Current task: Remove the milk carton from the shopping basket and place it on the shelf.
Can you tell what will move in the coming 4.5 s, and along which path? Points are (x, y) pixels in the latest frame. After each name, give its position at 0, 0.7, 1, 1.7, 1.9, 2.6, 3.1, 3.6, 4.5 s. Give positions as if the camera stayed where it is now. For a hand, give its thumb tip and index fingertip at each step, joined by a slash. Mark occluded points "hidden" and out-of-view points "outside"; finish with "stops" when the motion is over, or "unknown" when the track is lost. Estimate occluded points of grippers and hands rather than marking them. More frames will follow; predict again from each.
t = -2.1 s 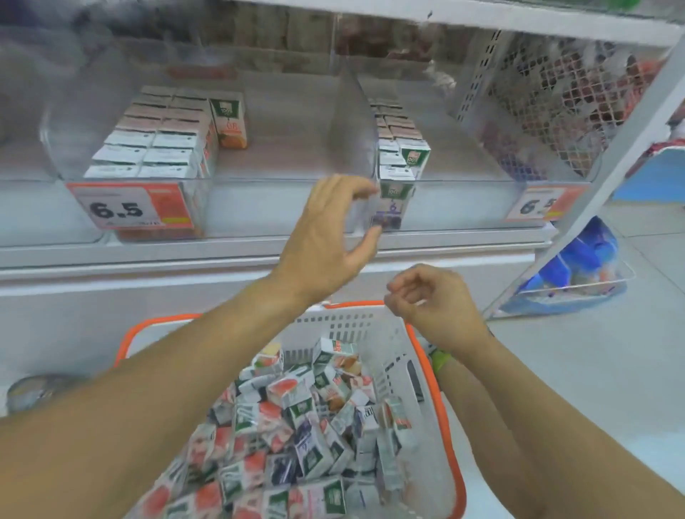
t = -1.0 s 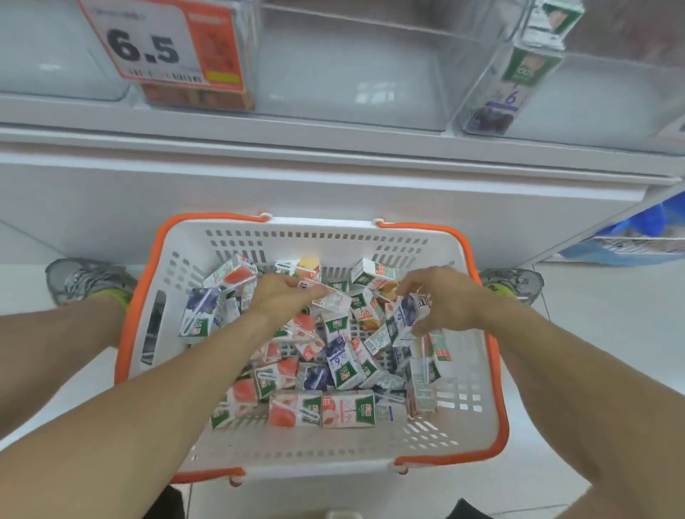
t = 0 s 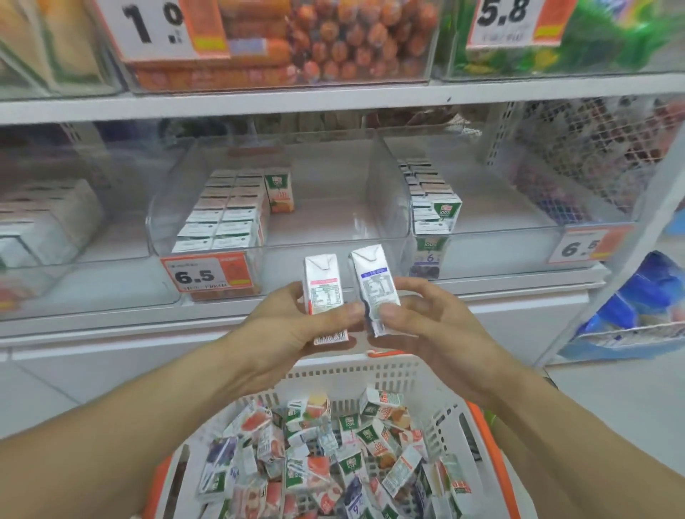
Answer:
purple grape juice carton: (376, 289) (433, 258) (510, 172) (450, 215) stops
pink peach juice carton: (325, 299) (365, 272) (367, 263) (360, 266) (338, 260) (30, 259) outside outside outside
left hand: (363, 317)/(357, 294) (395, 272)/(404, 279) (381, 241)/(390, 271) (367, 237)/(389, 271) (343, 223)/(383, 270) (40, 212)/(121, 238) outside outside (189, 413)/(189, 407)
right hand: (374, 316)/(376, 287) (467, 260)/(450, 228) (516, 192)/(537, 161) (446, 227)/(458, 202) (453, 205)/(461, 185) (76, 266)/(65, 208) outside outside (226, 414)/(219, 416)

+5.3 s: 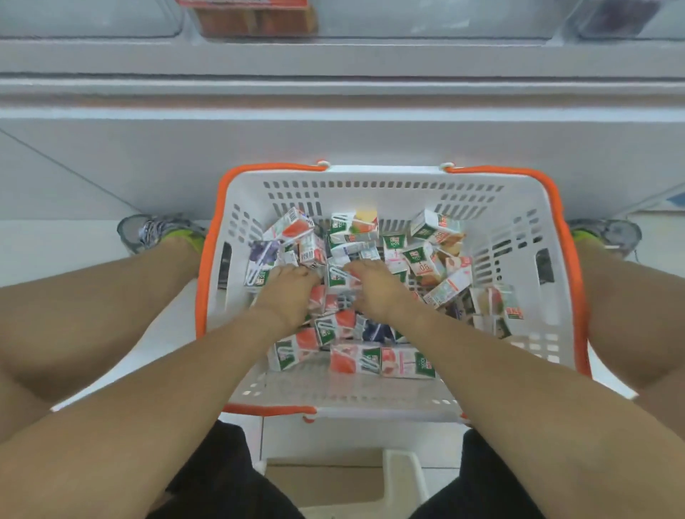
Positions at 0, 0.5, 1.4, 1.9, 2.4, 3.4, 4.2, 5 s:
pink peach juice carton: (319, 301) (314, 271) (293, 7) outside outside (270, 156) outside outside
pink peach juice carton: (342, 279) (344, 296) (476, 15) outside outside (263, 78) outside outside
left hand: (304, 303)/(317, 281) (313, 256)/(291, 251) (324, 65)/(349, 48) outside outside (218, 150)/(275, 118) outside outside
right hand: (357, 304)/(347, 263) (346, 319)/(354, 281) outside/(395, 15) outside (445, 29)/outside (291, 146)/(267, 65) outside outside

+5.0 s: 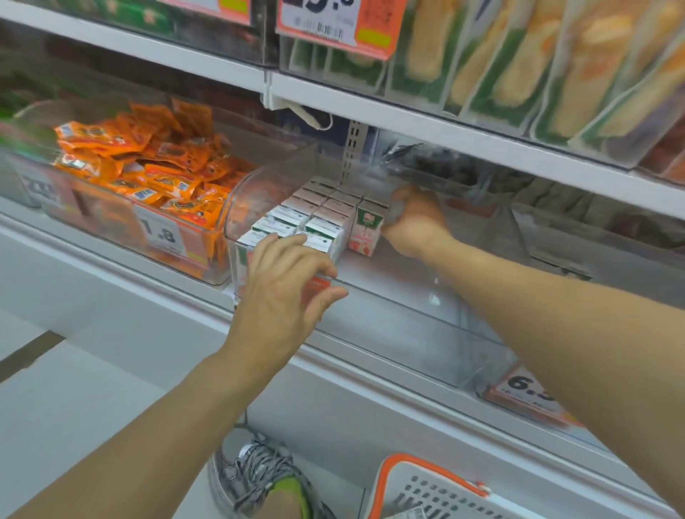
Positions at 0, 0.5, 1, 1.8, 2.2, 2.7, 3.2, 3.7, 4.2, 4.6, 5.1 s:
purple grape juice carton: hidden outside outside outside outside outside outside outside outside (661, 463) (664, 462)
orange apple juice carton: outside outside outside outside outside outside outside outside outside (577, 294) (557, 302)
left hand: (343, 289)/(329, 277) (467, 421)/(472, 409) outside outside outside outside outside outside outside outside outside
right hand: (385, 227)/(393, 197) outside outside outside outside outside outside outside outside (577, 306)/(590, 277) (680, 366)/(676, 333)

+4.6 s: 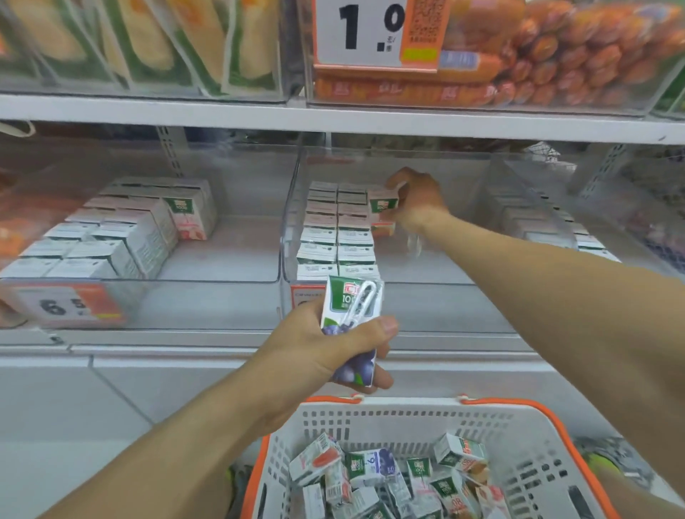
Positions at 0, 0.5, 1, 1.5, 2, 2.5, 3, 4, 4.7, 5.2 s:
purple grape juice carton: (352, 331) (367, 326) (514, 397) (683, 244) (604, 303) (610, 297) stops
purple grape juice carton: (371, 464) (371, 464) (371, 464) (371, 464) (371, 464) (371, 464) (375, 463) (414, 448) (431, 336) (368, 320)
orange apple juice carton: (458, 450) (458, 450) (458, 450) (458, 450) (458, 450) (458, 450) (459, 452) (492, 436) (539, 292) (389, 227)
left hand: (390, 326)/(380, 340) (413, 325)/(400, 334) (586, 410)/(555, 407) (510, 311)/(511, 282) (498, 308)/(505, 293) (517, 404)/(515, 388) (373, 481)/(369, 448) (456, 481)/(422, 442) (467, 373)/(444, 304) (372, 332)/(364, 296)
right hand: (382, 221)/(387, 193) (407, 247)/(399, 223) (579, 415)/(546, 353) outside (644, 267)/(650, 308) (576, 400)/(574, 399) (473, 470)/(465, 439) (495, 443)/(499, 424) (577, 318)/(551, 284) (389, 231)/(394, 206)

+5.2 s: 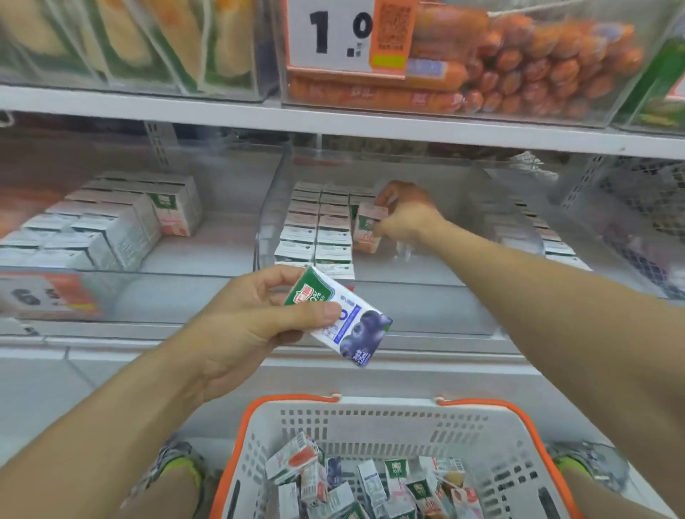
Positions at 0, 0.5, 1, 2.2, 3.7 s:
purple grape juice carton: (338, 316) (296, 318) (292, 334) (547, 209) hidden
left hand: (334, 325)/(333, 292) (294, 307)/(300, 272) (280, 279)/(273, 254) (506, 298)/(496, 293) outside/(395, 487)
right hand: (369, 232)/(374, 208) (367, 241)/(360, 224) (307, 339)/(300, 287) (535, 214)/(538, 197) outside/(456, 502)

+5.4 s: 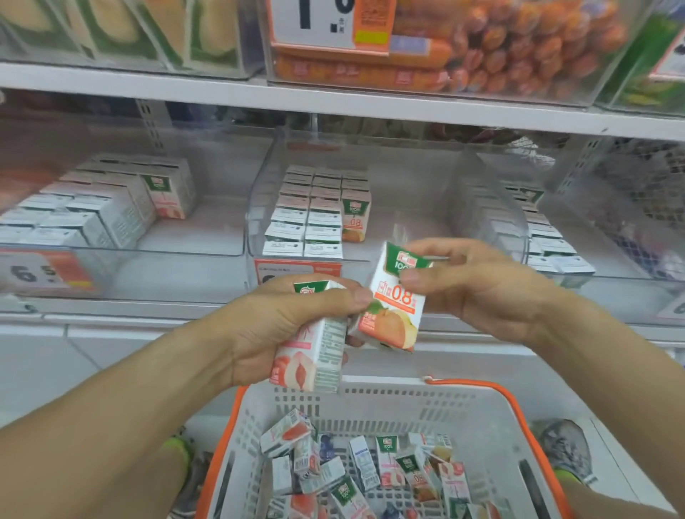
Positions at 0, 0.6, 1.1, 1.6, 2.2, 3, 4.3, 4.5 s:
pink peach juice carton: (311, 335) (301, 321) (297, 294) (172, 272) (146, 195) (153, 208) stops
orange apple juice carton: (395, 296) (357, 217) (358, 232) stops
pink peach juice carton: hidden hidden hidden hidden hidden outside (343, 497) (342, 435)
purple grape juice carton: outside outside outside outside outside outside (399, 430) (417, 368)
left hand: (360, 286)/(366, 299) (320, 284)/(330, 290) (323, 259)/(313, 242) (152, 209)/(161, 169) (100, 264)/(82, 241) (272, 357)/(274, 353) (343, 468)/(350, 463) (336, 400)/(356, 362)
right hand: (411, 288)/(387, 262) (357, 221)/(361, 194) (333, 221)/(352, 213) (191, 259)/(193, 222) (159, 193)/(160, 173) (301, 362)/(299, 359) (411, 428)/(414, 410) (440, 383)/(425, 342)

